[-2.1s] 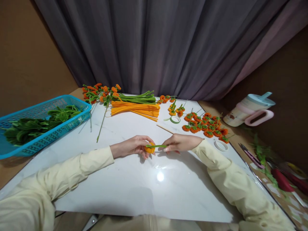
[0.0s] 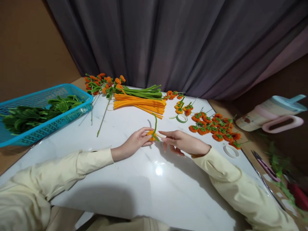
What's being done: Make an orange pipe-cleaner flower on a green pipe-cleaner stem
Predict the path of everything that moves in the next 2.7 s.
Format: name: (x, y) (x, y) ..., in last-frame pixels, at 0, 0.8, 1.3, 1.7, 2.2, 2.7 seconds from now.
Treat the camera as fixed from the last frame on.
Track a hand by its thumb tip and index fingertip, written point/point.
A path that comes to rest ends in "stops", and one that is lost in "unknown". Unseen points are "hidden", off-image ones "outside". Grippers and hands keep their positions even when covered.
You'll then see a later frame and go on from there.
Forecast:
left hand: (155, 135)/(155, 132) (156, 140)/(156, 132) (148, 127)/(153, 125) (153, 133)/(157, 132) (153, 130)/(157, 126) (153, 129)/(158, 126)
right hand: (162, 139)/(155, 133) (161, 143)/(153, 145) (166, 143)/(150, 136) (166, 142)/(149, 132) (161, 136)/(149, 125) (160, 135)/(149, 124)

